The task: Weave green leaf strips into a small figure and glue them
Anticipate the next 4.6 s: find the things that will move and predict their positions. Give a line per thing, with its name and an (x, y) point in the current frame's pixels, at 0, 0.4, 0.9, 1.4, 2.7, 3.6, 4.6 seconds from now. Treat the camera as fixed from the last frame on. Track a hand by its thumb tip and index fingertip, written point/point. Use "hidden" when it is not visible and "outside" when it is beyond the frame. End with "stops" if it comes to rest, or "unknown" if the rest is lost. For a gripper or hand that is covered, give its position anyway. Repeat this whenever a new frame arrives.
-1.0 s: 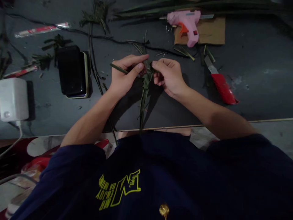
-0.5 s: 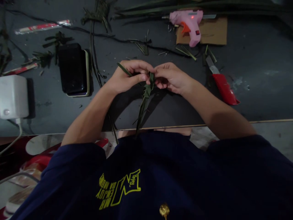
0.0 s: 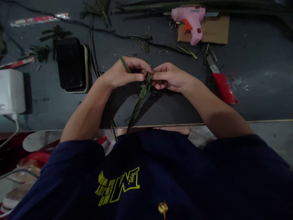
woven green leaf figure: (146, 87) (148, 82) (150, 70) (153, 66) (149, 63) (150, 62) (148, 63)
left hand: (146, 81)/(149, 73) (141, 82)/(136, 68) (144, 66)/(138, 55) (151, 69)/(143, 59) (149, 66)/(149, 61) (151, 66)/(149, 63) (153, 64)/(148, 66)
right hand: (143, 76)/(149, 80) (140, 71)/(144, 74) (148, 59)/(152, 66) (151, 57)/(155, 62) (149, 59)/(152, 58) (147, 58)/(154, 64) (144, 63)/(152, 67)

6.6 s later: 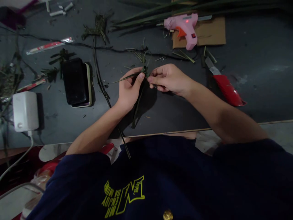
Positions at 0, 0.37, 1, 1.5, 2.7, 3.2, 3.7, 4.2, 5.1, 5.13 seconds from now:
woven green leaf figure: (145, 75) (144, 76) (154, 83) (146, 77) (141, 73) (145, 76) (159, 77) (150, 79) stops
left hand: (145, 73)/(145, 70) (143, 72)/(146, 73) (156, 84)/(157, 84) (146, 73)/(151, 74) (140, 68)/(144, 66) (146, 72)/(148, 78) (140, 69)/(148, 73) (146, 72)/(144, 71) (144, 75)/(148, 70) (143, 74)/(147, 69)
right hand: (139, 82)/(150, 83) (143, 82)/(150, 81) (150, 58)/(159, 79) (148, 72)/(148, 73) (140, 79)/(149, 81) (150, 66)/(147, 63) (156, 64)/(161, 73) (153, 61)/(152, 73) (151, 68)/(148, 73) (152, 66)/(148, 72)

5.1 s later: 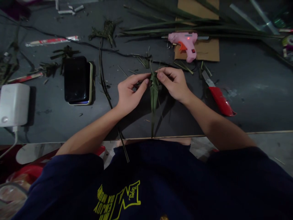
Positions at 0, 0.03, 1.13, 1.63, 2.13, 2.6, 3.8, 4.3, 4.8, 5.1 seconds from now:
woven green leaf figure: (154, 84) (154, 84) (150, 85) (150, 85) (151, 90) (148, 85) (145, 75) (144, 78) (147, 85) (148, 89)
left hand: (148, 80)/(152, 76) (147, 79)/(150, 75) (151, 85)/(151, 89) (154, 87)/(151, 94) (160, 91)/(154, 97) (151, 72)/(147, 82) (137, 67)/(140, 70) (137, 64)/(143, 69) (131, 63)/(146, 67) (135, 66)/(134, 64)
right hand: (156, 74)/(151, 79) (157, 73)/(151, 78) (152, 87)/(158, 83) (156, 66)/(174, 61) unknown

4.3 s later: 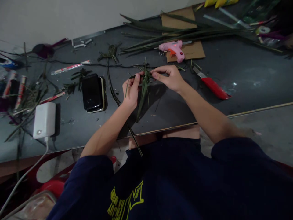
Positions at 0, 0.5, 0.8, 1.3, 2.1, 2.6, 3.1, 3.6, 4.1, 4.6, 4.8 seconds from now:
woven green leaf figure: (146, 80) (149, 86) (150, 88) (144, 86) (139, 87) (144, 87) (145, 87) (146, 88) stops
left hand: (139, 70)/(144, 74) (134, 71)/(146, 72) (138, 71)/(137, 71) (147, 80)/(145, 83) (141, 78)/(140, 83) (146, 81)/(146, 83) (143, 83)/(142, 78) (143, 83)/(143, 87) (145, 81)/(144, 89) stops
right hand: (149, 75)/(149, 77) (145, 82)/(149, 84) (144, 88)/(150, 88) (145, 81)/(147, 82) (141, 85)/(147, 88) (143, 80)/(144, 80) (141, 85)/(143, 83) (141, 87)/(147, 85) (143, 83)/(150, 83) (144, 86)/(148, 86) (143, 86)/(148, 86)

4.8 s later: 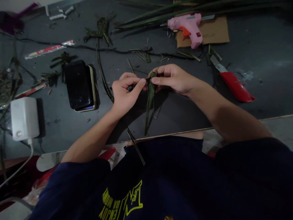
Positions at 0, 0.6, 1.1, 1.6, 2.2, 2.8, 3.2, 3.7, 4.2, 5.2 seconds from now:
woven green leaf figure: (151, 84) (151, 84) (147, 80) (144, 87) (138, 80) (144, 87) (145, 87) (149, 89) (151, 84) (157, 82)
left hand: (147, 78)/(145, 87) (145, 76)/(145, 87) (153, 82)/(148, 78) (151, 80)/(144, 81) (139, 71)/(138, 75) (142, 73)/(139, 82) (148, 78)/(141, 85) (156, 88)/(145, 82) (145, 79)/(144, 84) (148, 77)/(146, 77)
right hand: (144, 83)/(150, 81) (145, 82)/(151, 82) (143, 77)/(148, 81) (142, 86)/(147, 85) (146, 74)/(152, 71) (139, 92)/(149, 93) (148, 68)/(158, 72) (141, 83)/(147, 86) (145, 74)/(146, 75) (158, 74)/(157, 72)

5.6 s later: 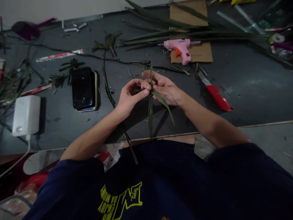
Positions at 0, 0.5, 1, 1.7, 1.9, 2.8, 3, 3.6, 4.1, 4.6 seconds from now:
woven green leaf figure: (151, 90) (147, 89) (144, 91) (139, 91) (137, 91) (146, 98) stops
left hand: (151, 91)/(144, 88) (151, 90)/(147, 85) (147, 89)/(137, 94) (139, 87)/(133, 92) (137, 86)/(132, 90) (148, 97)/(143, 98) (148, 97)/(143, 98) (147, 93)/(143, 96) (149, 95)/(141, 99) (149, 94)/(142, 98)
right hand: (149, 89)/(142, 77) (146, 84)/(144, 57) (145, 91)/(143, 88) (152, 90)/(150, 91) (152, 87)/(149, 85) (147, 94)/(144, 94) (147, 95)/(144, 93) (148, 93)/(143, 92) (148, 93)/(144, 95) (148, 92)/(143, 94)

